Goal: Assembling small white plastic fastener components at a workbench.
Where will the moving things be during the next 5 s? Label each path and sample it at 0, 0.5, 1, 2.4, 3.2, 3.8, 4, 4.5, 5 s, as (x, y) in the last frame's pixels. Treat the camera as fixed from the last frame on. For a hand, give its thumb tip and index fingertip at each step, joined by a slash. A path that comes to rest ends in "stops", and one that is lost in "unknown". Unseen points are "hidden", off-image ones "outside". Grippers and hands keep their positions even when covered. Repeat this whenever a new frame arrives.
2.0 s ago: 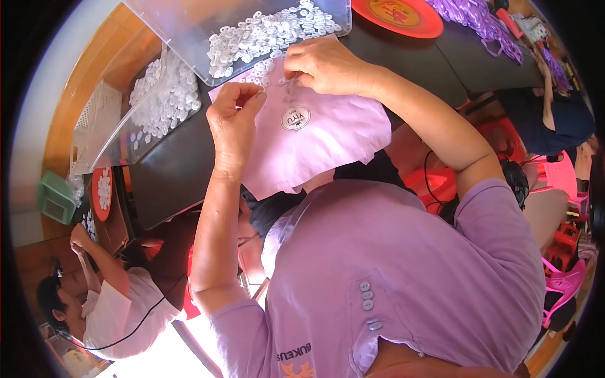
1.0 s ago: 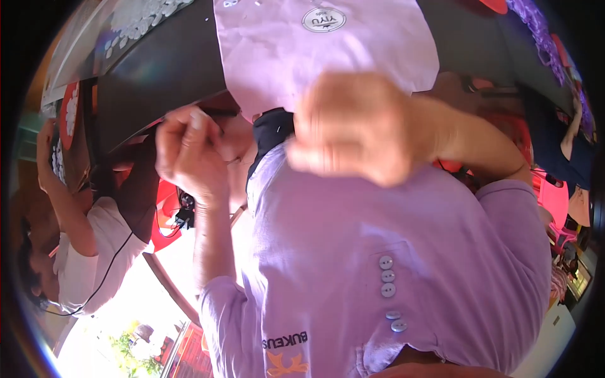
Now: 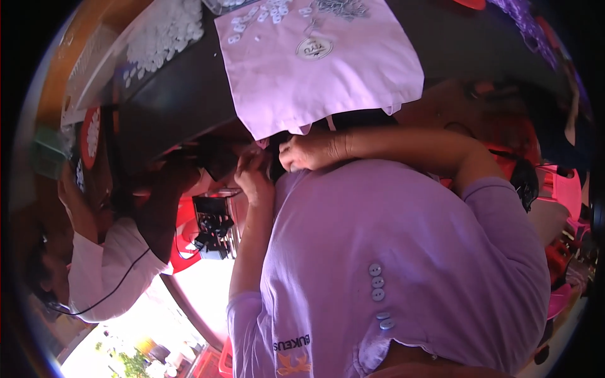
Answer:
small white plastic fastener plate: (221, 109) (226, 93) (258, 9) (255, 9) (254, 9) (256, 6) (263, 8) (279, 12) (294, 18)
left hand: (263, 157)/(263, 151) (226, 95)/(227, 90) (254, 12)/(254, 9) (249, 10)/(249, 12) (251, 12)/(252, 13) (257, 10)/(258, 14) (297, 20)/(294, 18) (311, 31)/(308, 25) (291, 22)/(290, 23)
right hand: (295, 171)/(294, 169) (303, 155)/(301, 147) (276, 8)/(275, 5) (266, 2)/(268, 0) (265, 5)/(265, 3) outside outside outside outside

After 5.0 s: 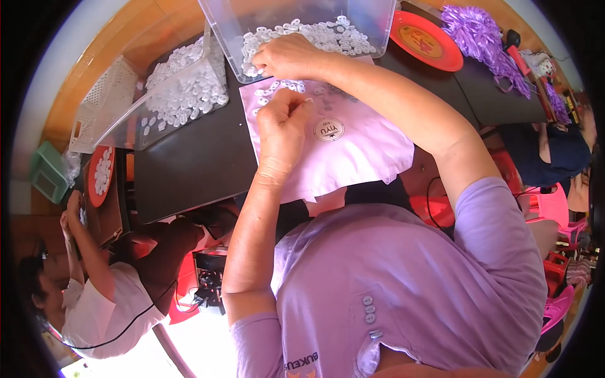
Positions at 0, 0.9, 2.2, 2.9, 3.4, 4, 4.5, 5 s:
small white plastic fastener plate: (308, 100) (244, 76) (273, 80) (282, 85) (282, 87) (282, 92) hidden hidden
small white plastic fastener cap: (259, 69) (270, 76) (276, 75) (282, 81) (282, 84) (281, 90) hidden hidden
left hand: (305, 104)/(304, 105) (239, 78)/(244, 78) (270, 81)/(272, 83) (290, 88)/(278, 73) (293, 89)/(278, 77) (294, 91)/(276, 82) (190, 50)/(173, 48) (259, 98)/(260, 95)
right hand: (269, 73)/(266, 69) (272, 73)/(273, 82) (281, 71)/(282, 80) (282, 73)/(295, 87) (284, 78)/(297, 94) (285, 84)/(296, 101) (292, 52)/(297, 61) (294, 39)/(303, 51)

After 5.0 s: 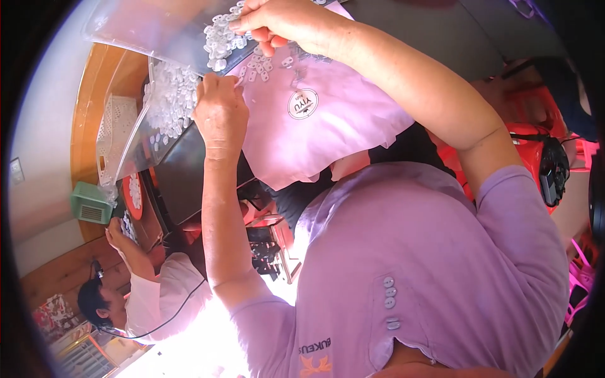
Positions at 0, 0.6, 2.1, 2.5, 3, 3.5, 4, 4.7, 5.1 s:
small white plastic fastener plate: hidden hidden hidden hidden (243, 58) (243, 63) (239, 65) (235, 67) (232, 68)
left hand: (237, 88)/(235, 85) (233, 80)/(233, 80) (253, 77)/(248, 79) (249, 74)/(245, 74) (235, 63)/(241, 60) (236, 66)/(243, 63) (225, 69)/(244, 72) (229, 69)/(234, 67) (231, 73)/(231, 65)
right hand: (231, 26)/(246, 33) (232, 44)/(235, 39) (238, 55)/(240, 49) (245, 50)/(252, 47) (243, 47)/(244, 51) (241, 55)/(245, 55) (246, 69)/(239, 71) (247, 58)/(243, 56) (244, 59)/(244, 55)

